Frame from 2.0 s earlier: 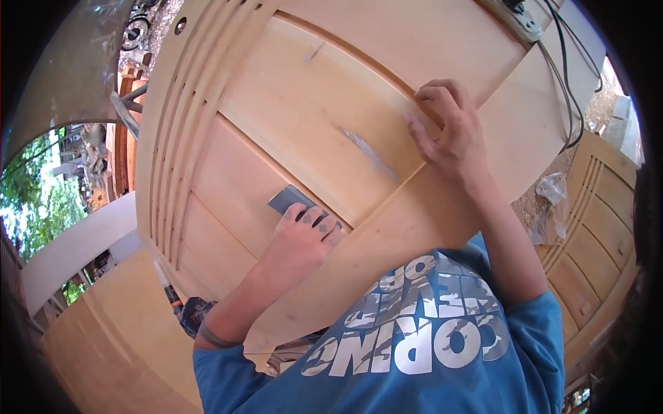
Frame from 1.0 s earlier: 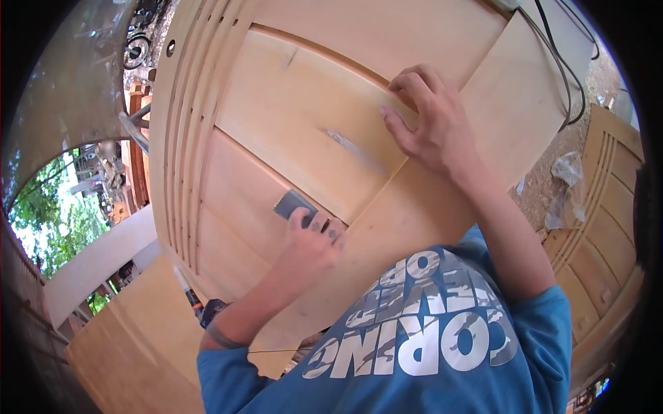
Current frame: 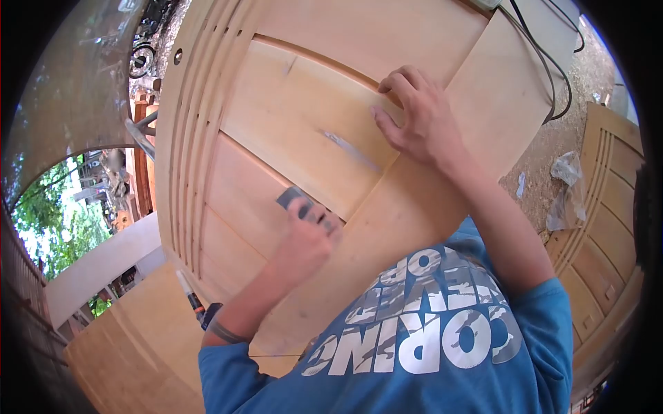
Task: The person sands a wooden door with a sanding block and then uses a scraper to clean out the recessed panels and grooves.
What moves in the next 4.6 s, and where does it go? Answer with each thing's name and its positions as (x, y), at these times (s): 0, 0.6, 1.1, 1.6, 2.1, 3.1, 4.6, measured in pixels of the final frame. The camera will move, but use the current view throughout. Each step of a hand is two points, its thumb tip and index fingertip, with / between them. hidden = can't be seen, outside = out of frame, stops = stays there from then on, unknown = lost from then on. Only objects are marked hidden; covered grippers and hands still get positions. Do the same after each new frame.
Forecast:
dark gray folded sandpaper pad: (306, 210) (307, 209) (278, 192) (275, 189) (288, 195) (266, 184) (260, 246)
left hand: (324, 238)/(332, 229) (322, 235)/(328, 229) (301, 217)/(309, 211) (307, 216)/(314, 209) (312, 218)/(318, 215) (285, 202)/(293, 200) (259, 251)/(257, 234)

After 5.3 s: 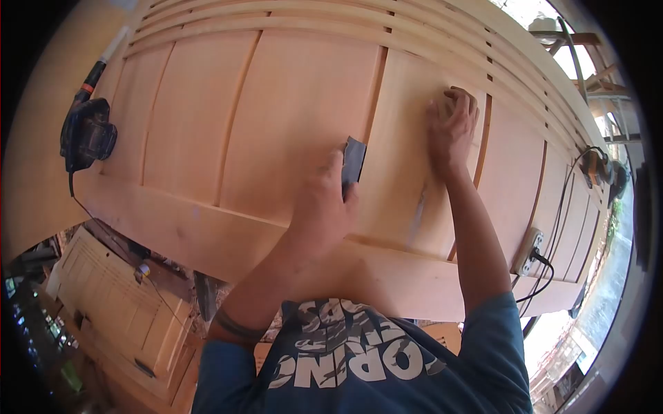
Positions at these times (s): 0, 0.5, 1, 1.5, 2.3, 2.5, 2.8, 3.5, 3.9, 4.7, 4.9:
dark gray folded sandpaper pad: (352, 168) (373, 176) (362, 158) (349, 143) (361, 139) (361, 140) (378, 73) (365, 111) (365, 118) (369, 121) (357, 130)
left hand: (353, 182)/(337, 150) (380, 206)/(347, 150) (369, 195)/(369, 162) (353, 168)/(324, 119) (362, 159)/(365, 122) (357, 159)/(361, 124) (374, 98)/(381, 74) (363, 132)/(370, 110) (364, 141)/(374, 120) (368, 134)/(364, 103) (359, 143)/(338, 115)

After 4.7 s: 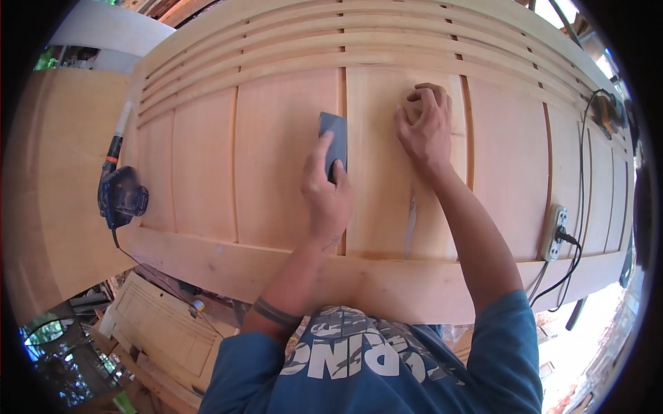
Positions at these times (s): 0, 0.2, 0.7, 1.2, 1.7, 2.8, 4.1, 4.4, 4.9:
dark gray folded sandpaper pad: (334, 147) (328, 158) (330, 108) (330, 197) (331, 219) (332, 176) (297, 251) (300, 255) (333, 266)
left hand: (336, 159)/(324, 133) (332, 169)/(309, 149) (340, 121)/(316, 105) (336, 207)/(314, 195) (339, 227)/(315, 214) (339, 198)/(315, 179) (281, 263)/(303, 246) (299, 271)/(317, 247) (348, 272)/(356, 257)
right hand: (405, 109)/(413, 100) (405, 108)/(413, 100) (404, 108)/(413, 99) (404, 108)/(412, 97) (404, 109)/(413, 99) (402, 106)/(412, 98) (405, 102)/(411, 96) (406, 105)/(415, 98) (507, 103)/(514, 101)

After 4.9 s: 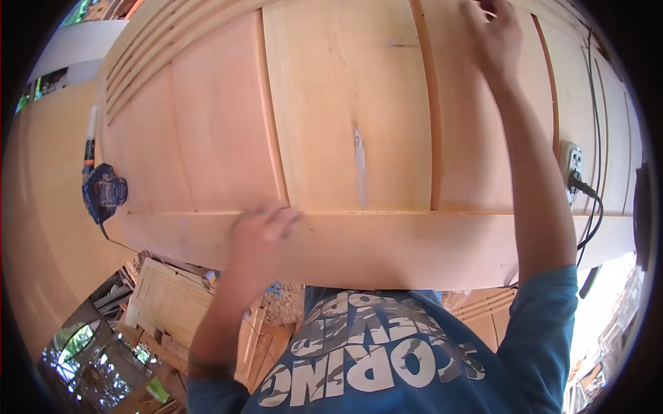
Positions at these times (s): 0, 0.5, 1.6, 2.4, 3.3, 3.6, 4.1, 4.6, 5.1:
dark gray folded sandpaper pad: (267, 225) (272, 227) (383, 225) (403, 229) (338, 229) (413, 226) (375, 227) (310, 223) (336, 222)
left hand: (287, 230)/(294, 213) (303, 226)/(303, 213) (397, 242)/(408, 208) (414, 241)/(423, 212) (373, 239)/(372, 218) (445, 233)/(448, 215) (399, 242)/(409, 216) (331, 234)/(337, 212) (358, 231)/(368, 210)
right hand: (471, 1)/(482, 0) (484, 4)/(490, 3) outside outside outside outside outside outside outside

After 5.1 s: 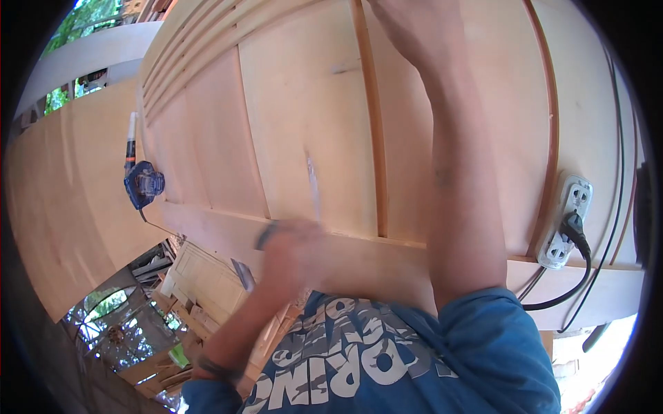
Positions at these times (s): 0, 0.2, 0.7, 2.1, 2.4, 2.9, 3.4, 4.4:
dark gray folded sandpaper pad: (287, 236) (354, 252) (270, 235) (358, 251) (324, 246) (381, 257) (375, 251) (374, 261)
left hand: (307, 246)/(318, 229) (364, 268)/(383, 239) (270, 242)/(284, 224) (344, 254)/(356, 234) (333, 257)/(339, 234) (368, 263)/(383, 244) (356, 265)/(390, 231) (345, 274)/(378, 284)
right hand: outside outside outside outside outside outside outside (459, 129)/(487, 120)

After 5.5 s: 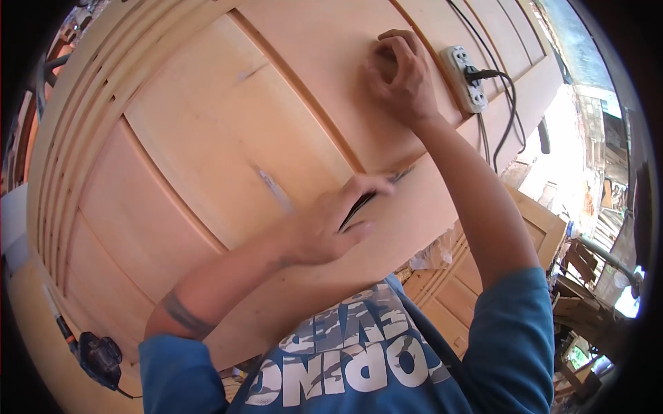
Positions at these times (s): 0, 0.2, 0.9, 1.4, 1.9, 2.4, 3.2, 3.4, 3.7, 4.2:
dark gray folded sandpaper pad: (368, 199) (299, 246) (357, 194) (307, 228) (289, 243) (310, 224) (281, 242) (371, 175) (303, 230) (353, 192)
left hand: (371, 225)/(385, 191) (299, 260)/(309, 235) (344, 214)/(357, 182) (293, 246)/(302, 214) (283, 256)/(290, 227) (301, 239)/(310, 207) (271, 259)/(290, 243) (353, 206)/(368, 189) (293, 250)/(304, 239) (333, 215)/(353, 201)

